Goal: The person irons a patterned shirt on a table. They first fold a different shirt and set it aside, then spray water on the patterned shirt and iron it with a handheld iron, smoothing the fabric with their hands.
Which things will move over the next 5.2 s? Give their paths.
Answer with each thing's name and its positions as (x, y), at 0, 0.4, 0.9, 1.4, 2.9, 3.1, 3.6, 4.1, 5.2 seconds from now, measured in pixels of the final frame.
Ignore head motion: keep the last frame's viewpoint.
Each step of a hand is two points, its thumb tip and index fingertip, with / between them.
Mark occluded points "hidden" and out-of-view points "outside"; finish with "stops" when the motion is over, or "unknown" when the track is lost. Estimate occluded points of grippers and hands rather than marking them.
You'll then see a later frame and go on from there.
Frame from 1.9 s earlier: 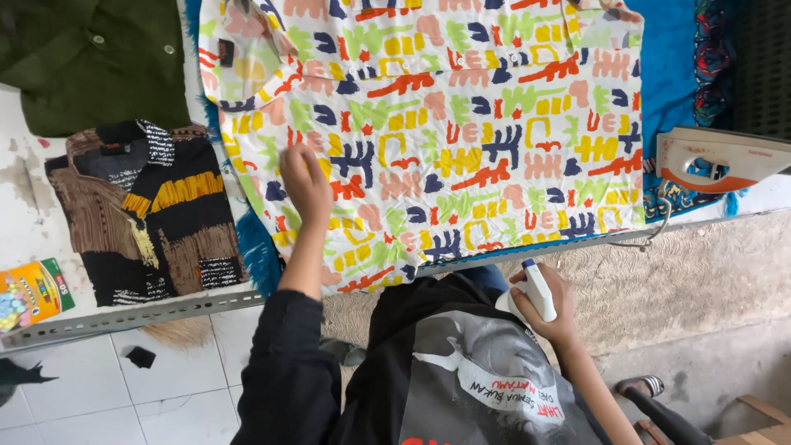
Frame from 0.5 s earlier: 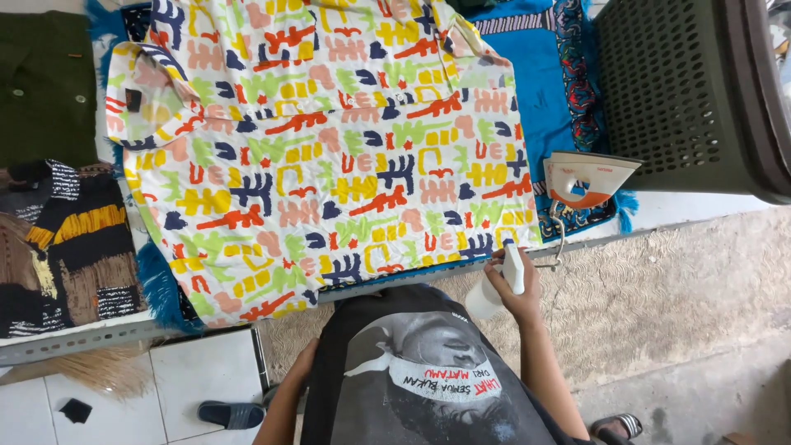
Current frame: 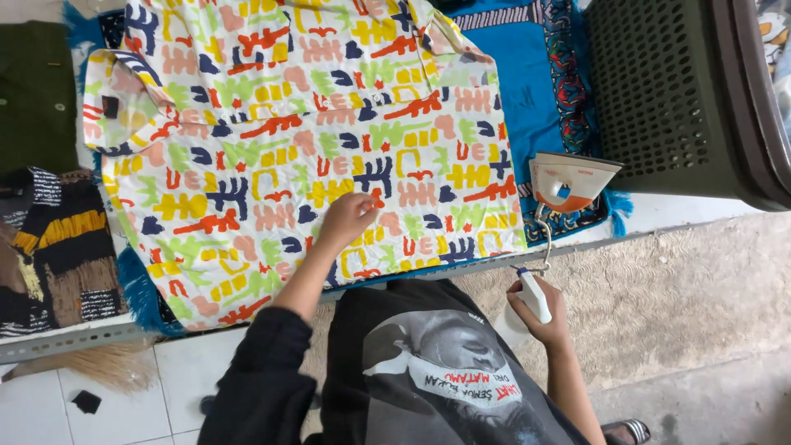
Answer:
white spray bottle: (524, 307) (541, 292) (554, 284) (657, 239) (675, 210) stops
iron with orange handle: (569, 184) (569, 184) (569, 184) (569, 184) (539, 180) (455, 207) (383, 194) (375, 191) (404, 261)
white shirt with colorful pattern: (309, 142) (309, 142) (309, 142) (309, 142) (318, 165) (319, 168) (308, 165) (310, 165) (308, 177)
left hand: (379, 214)/(375, 203) (454, 163)/(454, 157) (446, 167)/(449, 168) (430, 173)/(435, 173) (269, 304)/(293, 307) (287, 302)/(296, 308) (257, 320)/(256, 322) (256, 324)/(251, 332) (242, 330)/(235, 338)
right hand: (506, 295)/(510, 292) (527, 285)/(529, 278) (551, 272)/(557, 263) (693, 224)/(705, 233) (539, 194)/(547, 190) (461, 206)/(469, 192) (378, 189)/(388, 177) (378, 204)/(371, 176) (419, 275)/(409, 261)

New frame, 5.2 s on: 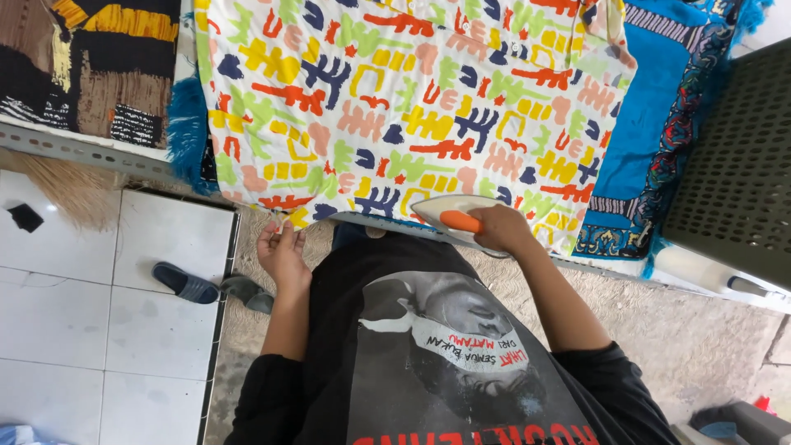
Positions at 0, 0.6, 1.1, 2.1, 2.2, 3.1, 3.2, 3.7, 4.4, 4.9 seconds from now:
iron with orange handle: (463, 219) (419, 205) (444, 212) (530, 241) (550, 248) (535, 218) (561, 220) (519, 234) (600, 127) (566, 230)
white shirt with colorful pattern: (408, 93) (409, 91) (411, 94) (401, 93) (396, 94) (398, 74) stops
left hand: (288, 220)/(274, 224) (290, 226)/(276, 228) (280, 223)/(269, 226) (274, 221)/(263, 223) (274, 221)/(264, 224) (395, 221)/(411, 198) (391, 220)/(410, 199) (391, 219)/(411, 203) (403, 220)/(401, 199) (463, 197)/(470, 170)
right hand: (476, 238)/(467, 221) (433, 222)/(423, 208) (459, 229)/(446, 213) (531, 246)/(542, 243) (553, 256)/(562, 253) (536, 224)/(549, 220) (563, 228)/(575, 225) (522, 250)/(522, 233) (614, 121)/(624, 119) (573, 239)/(580, 233)

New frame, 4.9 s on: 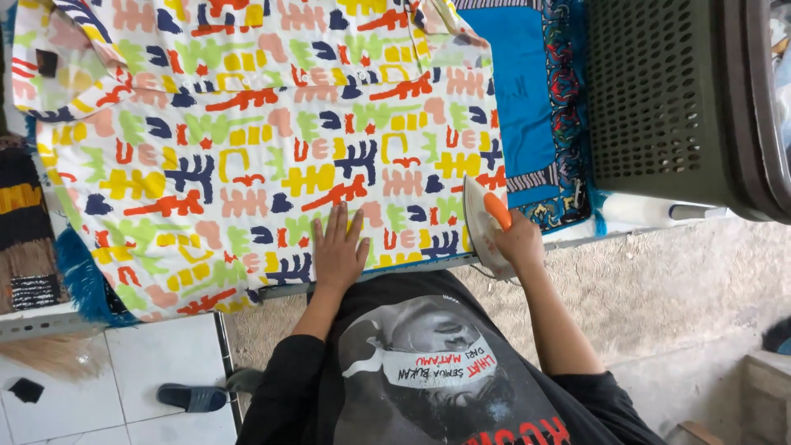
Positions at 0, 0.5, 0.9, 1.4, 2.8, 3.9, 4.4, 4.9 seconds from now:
iron with orange handle: (491, 225) (491, 218) (480, 205) (473, 238) (479, 162) (473, 81) (477, 146) (496, 159)
left hand: (366, 237)/(361, 209) (368, 243)/(359, 213) (365, 245)/(351, 214) (365, 246)/(350, 214) (344, 214)/(322, 187) stops
right hand: (496, 233)/(505, 223) (504, 230)/(496, 216) (495, 211)/(486, 198) (487, 248)/(476, 240) (475, 164)/(489, 158) (472, 68)/(484, 64) (476, 145)/(490, 142) (492, 162)/(503, 158)

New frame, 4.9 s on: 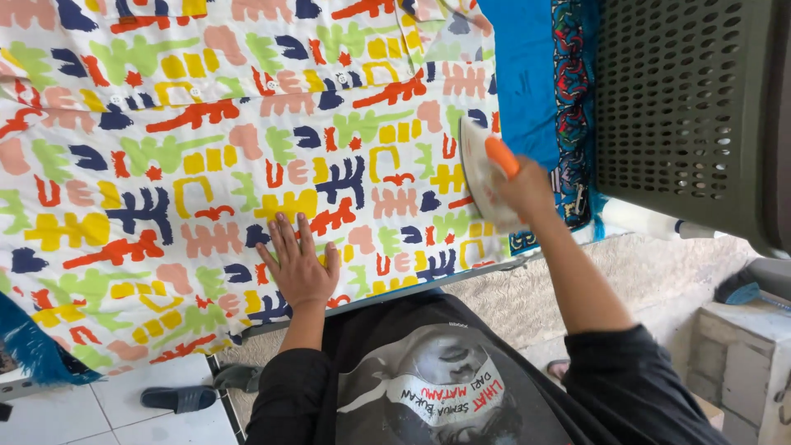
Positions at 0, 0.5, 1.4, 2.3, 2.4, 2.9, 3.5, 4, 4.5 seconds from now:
iron with orange handle: (494, 173) (476, 184) (468, 151) (396, 155) (438, 144) (303, 181) (468, 141) (247, 239) (456, 177)
left hand: (329, 243)/(302, 212) (329, 245)/(302, 214) (233, 205)/(209, 174) (83, 179)/(53, 142) stops
right hand: (491, 178)/(502, 170) (481, 195)/(495, 181) (474, 146)/(485, 141) (397, 150)/(414, 146) (441, 137)/(456, 137) (305, 196)/(315, 183) (478, 144)/(481, 139) (244, 265)/(252, 247) (462, 176)/(472, 177)

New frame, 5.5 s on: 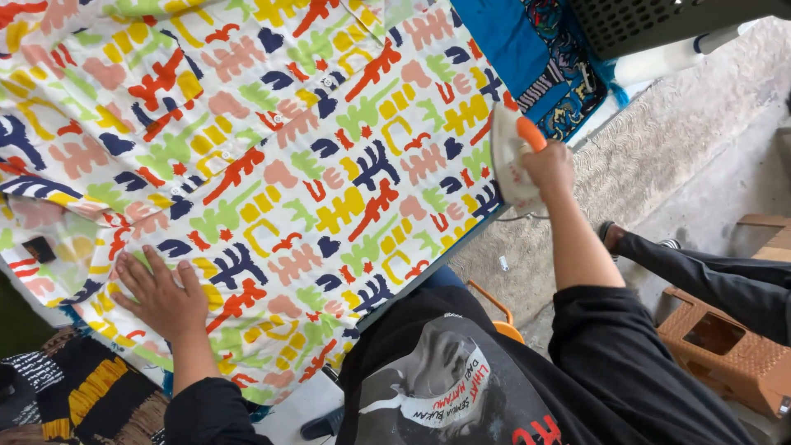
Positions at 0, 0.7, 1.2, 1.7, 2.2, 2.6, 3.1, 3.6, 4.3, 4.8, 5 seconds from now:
iron with orange handle: (520, 158) (442, 212) (483, 66) (463, 47) (422, 184) (314, 295) (254, 318) (309, 293) (250, 309) (260, 306) (258, 304)
white shirt with colorful pattern: (260, 185) (260, 185) (260, 185) (260, 185) (260, 185) (260, 185) (260, 185) (264, 198) (269, 190) (277, 179) (273, 183)
left hand: (180, 261)/(143, 247) (423, 261)/(400, 227) (420, 263)/(403, 230) (418, 263)/(404, 231) (337, 296)/(312, 273) (275, 373)/(239, 365) (208, 380)/(188, 383) (172, 388)/(181, 389) (179, 376)/(140, 380) (184, 353)/(158, 351) (180, 362)/(158, 361)
right hand: (523, 159)/(546, 154) (449, 225)/(456, 218) (483, 59)/(490, 62) (471, 38)/(475, 39) (423, 188)/(431, 181) (326, 309)/(328, 288) (268, 328)/(268, 306) (318, 306)/(320, 282) (259, 321)/(265, 295) (269, 318)/(273, 293) (269, 316)/(273, 292)

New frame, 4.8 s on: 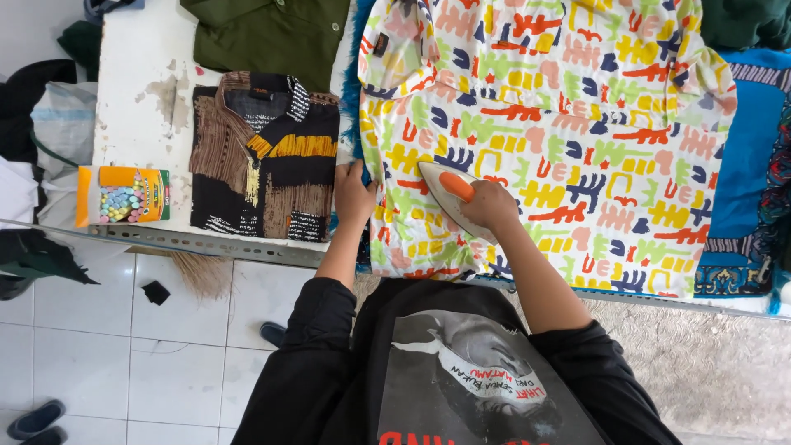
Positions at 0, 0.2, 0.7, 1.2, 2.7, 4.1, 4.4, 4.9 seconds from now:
iron with orange handle: (459, 198) (459, 195) (461, 199) (443, 191) (486, 125) (438, 157) (502, 224) (431, 195)
left hand: (374, 180)/(359, 163) (372, 182)/(358, 168) (357, 175)/(353, 165) (344, 175)/(350, 182) (364, 91)/(354, 74) (357, 176)/(356, 177) (365, 195)/(349, 196) (374, 216)/(368, 220)
right hand: (463, 210)/(470, 199) (463, 209)/(470, 198) (463, 212)/(471, 202) (452, 204)/(456, 185) (490, 130)/(502, 112) (451, 166)/(450, 147) (507, 241)/(512, 220) (442, 210)/(439, 190)

